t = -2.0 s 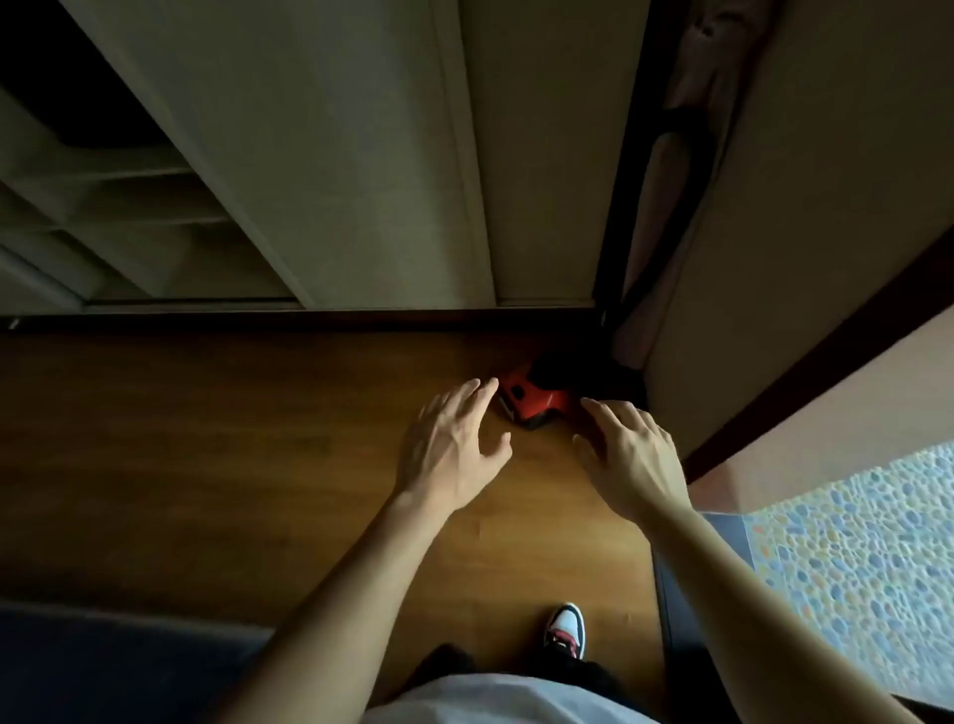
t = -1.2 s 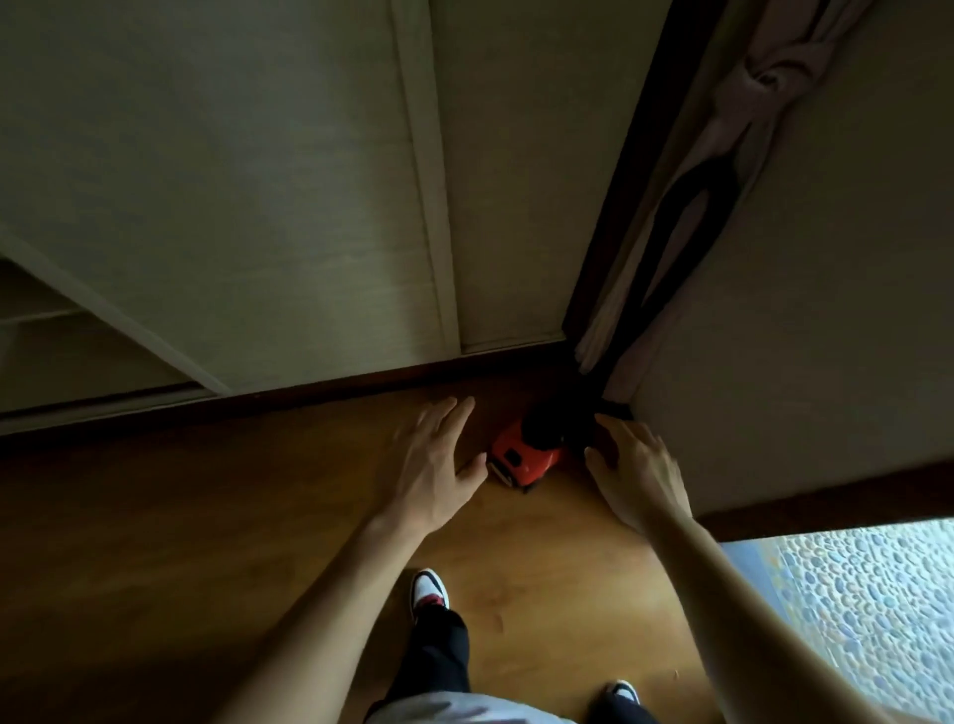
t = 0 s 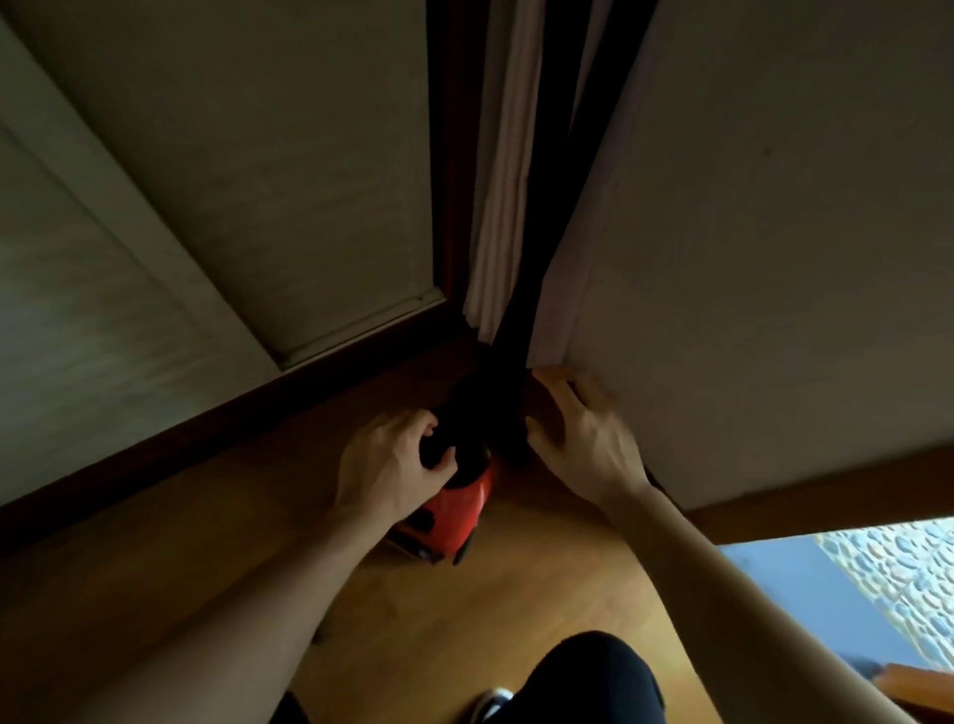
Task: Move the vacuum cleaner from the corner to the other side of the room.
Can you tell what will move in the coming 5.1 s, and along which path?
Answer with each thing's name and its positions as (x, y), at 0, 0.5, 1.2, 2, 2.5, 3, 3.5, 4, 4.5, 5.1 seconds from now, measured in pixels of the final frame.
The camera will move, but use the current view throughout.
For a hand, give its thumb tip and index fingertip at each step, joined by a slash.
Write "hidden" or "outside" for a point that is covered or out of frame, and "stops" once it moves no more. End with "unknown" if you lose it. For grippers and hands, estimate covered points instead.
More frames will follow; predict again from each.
red and black vacuum cleaner: (452, 500) (452, 500) (448, 498) (428, 497) (379, 476) (24, 348) hidden hidden hidden hidden
black vacuum wand with hose and floor nozzle: (537, 246) (537, 246) (553, 281) (545, 298) (554, 249) outside hidden hidden hidden hidden
left hand: (457, 452)/(434, 441) (469, 438)/(450, 425) (463, 442)/(460, 454) (447, 447)/(445, 445) (403, 407)/(400, 398) outside unknown
right hand: (533, 422)/(542, 376) (522, 340)/(539, 308) (500, 313)/(529, 294) (501, 336)/(512, 332) (509, 287)/(509, 299) outside unknown

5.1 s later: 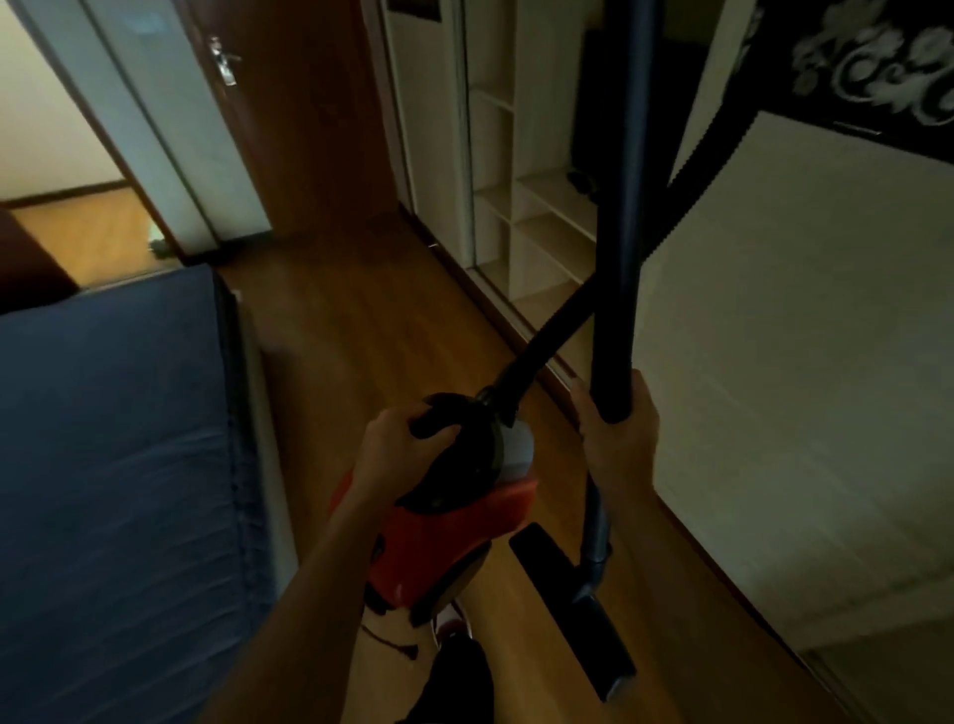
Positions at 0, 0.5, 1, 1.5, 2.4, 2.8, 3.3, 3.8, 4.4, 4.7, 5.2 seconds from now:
red and black vacuum cleaner: (440, 511) (390, 345) (381, 270) (386, 206) (298, 159) (279, 146) (262, 123) (237, 125) (169, 124) (143, 126) (84, 122)
black vacuum wand with hose and floor nozzle: (613, 343) (473, 216) (443, 169) (423, 117) (319, 93) (297, 92) (265, 72) (227, 78) (146, 74) (111, 77) (35, 88)
left hand: (456, 427)/(449, 421) (400, 293)/(397, 293) (383, 230)/(383, 232) (379, 178)/(378, 178) (296, 136)/(293, 137) (273, 123)/(271, 128) (252, 105)/(250, 106) (222, 110)/(220, 111) (154, 113)/(152, 113) (125, 114)/(122, 116) (61, 116)/(61, 114)
right hand: (574, 382)/(589, 391) (453, 250)/(462, 250) (429, 192)/(435, 194) (416, 142)/(418, 131) (312, 104)/(323, 118) (295, 109)/(301, 114) (268, 91)/(273, 89) (234, 94)/(236, 92) (159, 91)/(161, 89) (126, 92)/(131, 92) (64, 106)/(65, 102)

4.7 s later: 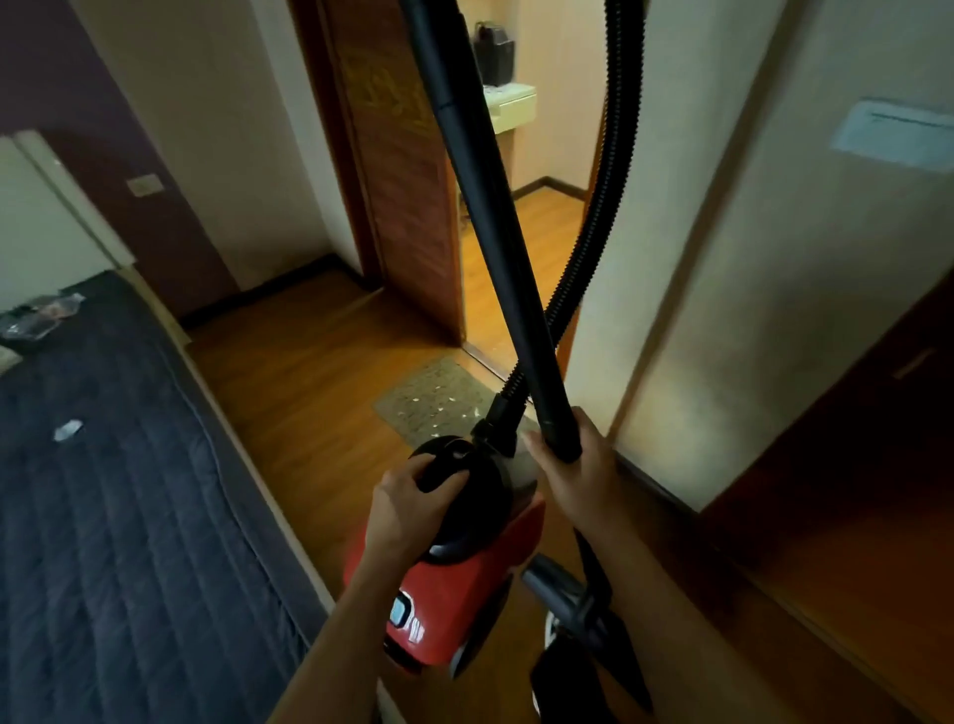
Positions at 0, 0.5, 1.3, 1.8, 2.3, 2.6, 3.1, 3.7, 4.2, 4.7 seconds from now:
red and black vacuum cleaner: (452, 555) (415, 395) (300, 315) (209, 267) (184, 235) (178, 204) (177, 187) (173, 174) (191, 183) (242, 246)
black vacuum wand with hose and floor nozzle: (537, 358) (450, 216) (277, 170) (180, 134) (157, 122) (151, 96) (158, 89) (169, 76) (196, 97) (253, 174)
left hand: (462, 472)/(457, 464) (408, 330)/(407, 329) (276, 257)/(275, 260) (188, 213)/(186, 214) (160, 187)/(159, 189) (156, 161)/(156, 164) (158, 149)/(156, 147) (164, 139)/(162, 141) (186, 149)/(181, 149) (242, 219)/(238, 219)
right hand: (524, 431)/(541, 432) (452, 298)/(463, 291) (312, 239)/(318, 233) (223, 200)/(230, 196) (195, 179)/(205, 179) (184, 148)/(191, 146) (186, 136)/(188, 131) (187, 119)/(192, 116) (210, 132)/(215, 130) (259, 195)/(264, 197)

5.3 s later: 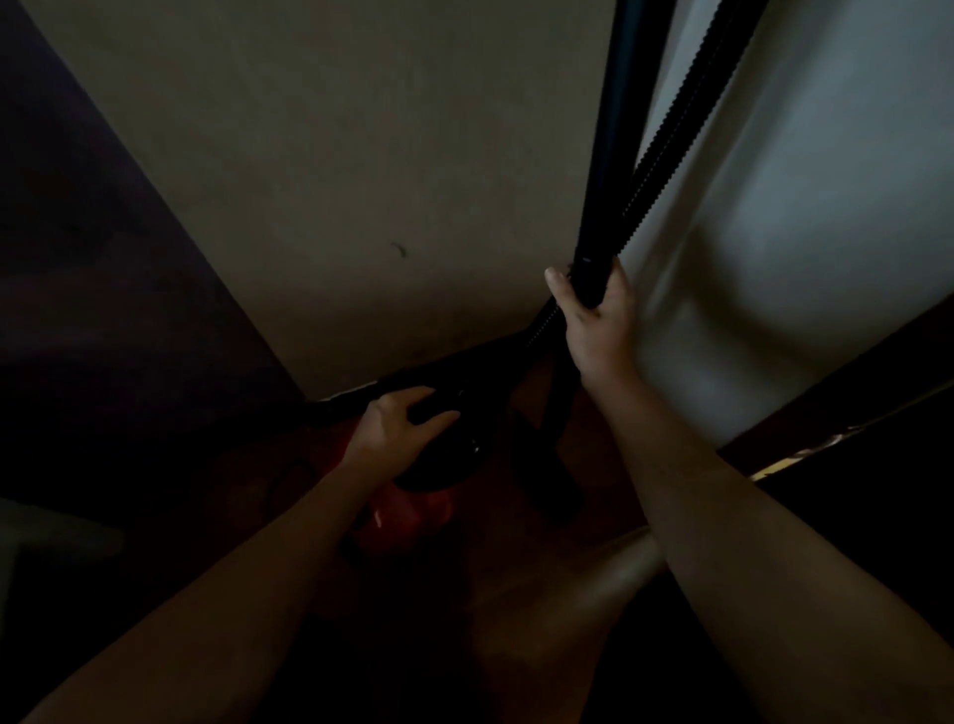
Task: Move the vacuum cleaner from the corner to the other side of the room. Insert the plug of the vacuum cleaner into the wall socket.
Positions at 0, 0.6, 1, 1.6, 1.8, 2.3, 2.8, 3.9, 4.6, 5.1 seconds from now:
red and black vacuum cleaner: (417, 478) (422, 471) (429, 473) (433, 467) (434, 461) (425, 461) stops
black vacuum wand with hose and floor nozzle: (599, 246) (604, 262) (605, 267) (599, 271) (595, 283) (500, 387) stops
black power cord with plug: hidden (305, 460) (305, 460) (305, 460) (305, 460) (305, 460) (305, 460) (334, 524) (320, 532) (338, 501)
left hand: (455, 412)/(439, 397) (456, 421)/(450, 403) (466, 410)/(460, 395) (471, 406)/(459, 384) (462, 415)/(447, 386) (358, 480)/(337, 447) (309, 535)/(291, 495) (338, 534)/(335, 528) (322, 538)/(326, 550) (359, 503)/(357, 496)
right hand: (549, 272)/(568, 266) (560, 300)/(584, 281) (566, 288)/(589, 274) (561, 297)/(580, 289) (558, 305)/(595, 289) (432, 396)/(443, 359) (388, 457)/(390, 413) (407, 461)/(400, 423) (400, 459)/(400, 419) (398, 455)/(398, 414)

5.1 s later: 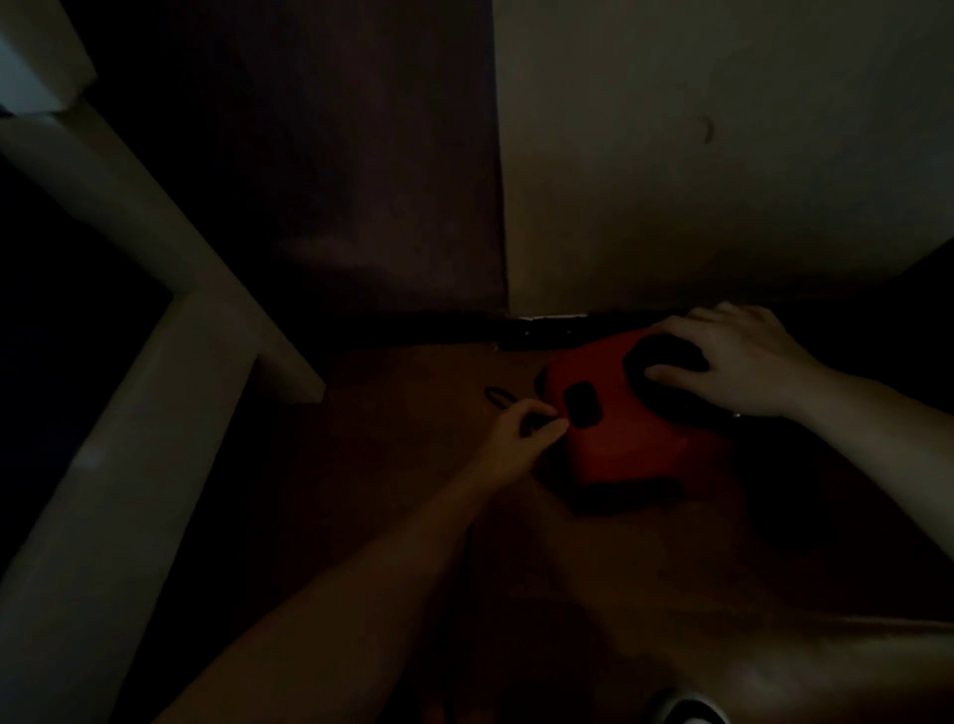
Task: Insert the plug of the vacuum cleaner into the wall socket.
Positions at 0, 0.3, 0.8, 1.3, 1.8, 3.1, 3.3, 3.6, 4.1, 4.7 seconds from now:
black power cord with plug: (534, 418) (519, 412) (509, 416) (511, 442) (521, 467) (497, 437) (516, 410) (527, 396) (522, 410) (532, 444)
left hand: (563, 425)/(557, 419) (545, 418)/(512, 369) (517, 430)/(511, 418) (527, 444)/(522, 454) (533, 476)/(528, 493) (489, 444)/(495, 456) (510, 434)/(525, 433) (552, 416)/(554, 405) (534, 420)/(538, 404) (547, 444)/(539, 463)
right hand: (648, 373)/(641, 335) (650, 375)/(643, 339) (645, 373)/(644, 334) (644, 374)/(636, 342) (621, 381)/(631, 347) (619, 379)/(625, 349) stops

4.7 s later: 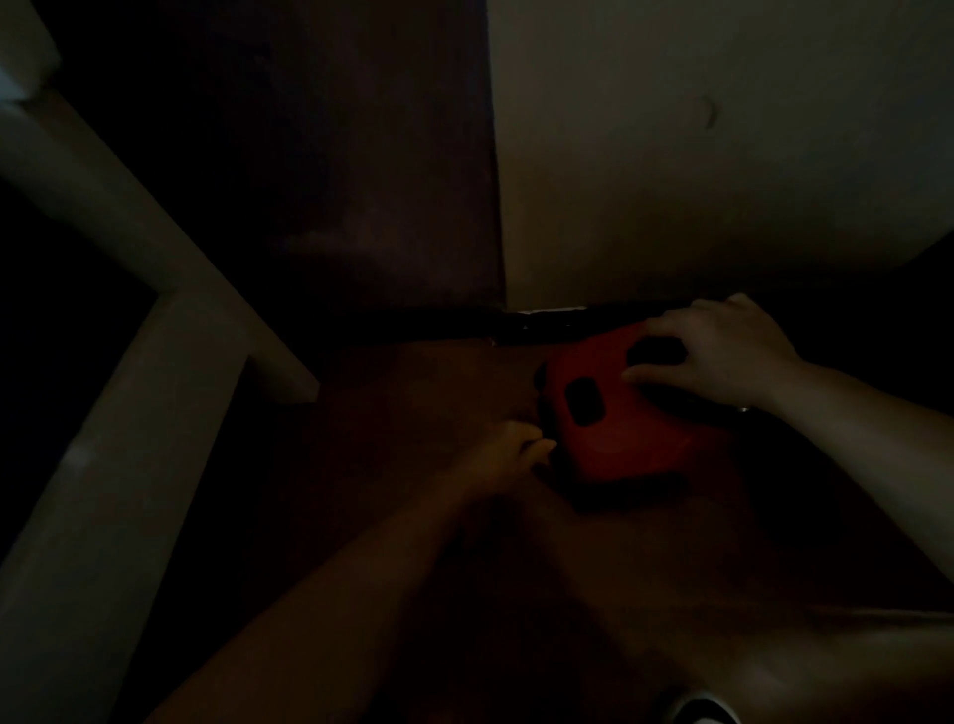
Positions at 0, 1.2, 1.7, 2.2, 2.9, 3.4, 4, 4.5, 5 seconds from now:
black power cord with plug: (534, 442) (544, 376) (520, 381) (538, 453) (517, 389) (469, 432) (502, 341) (481, 326) (482, 293)
left hand: (549, 442)/(541, 461) (578, 415)/(557, 400) (540, 412)/(551, 401) (543, 461)/(536, 472) (518, 402)/(525, 394) (527, 491)/(518, 498) (508, 349)/(515, 352) (474, 348)/(485, 315) (433, 295)/(433, 300)
right hand: (626, 374)/(627, 339) (622, 376)/(628, 346) (625, 376)/(631, 347) (624, 375)/(631, 343) (621, 373)/(629, 344) (621, 375)/(628, 341) (620, 374)/(628, 343) (502, 360)/(487, 326) (557, 321)/(561, 326)

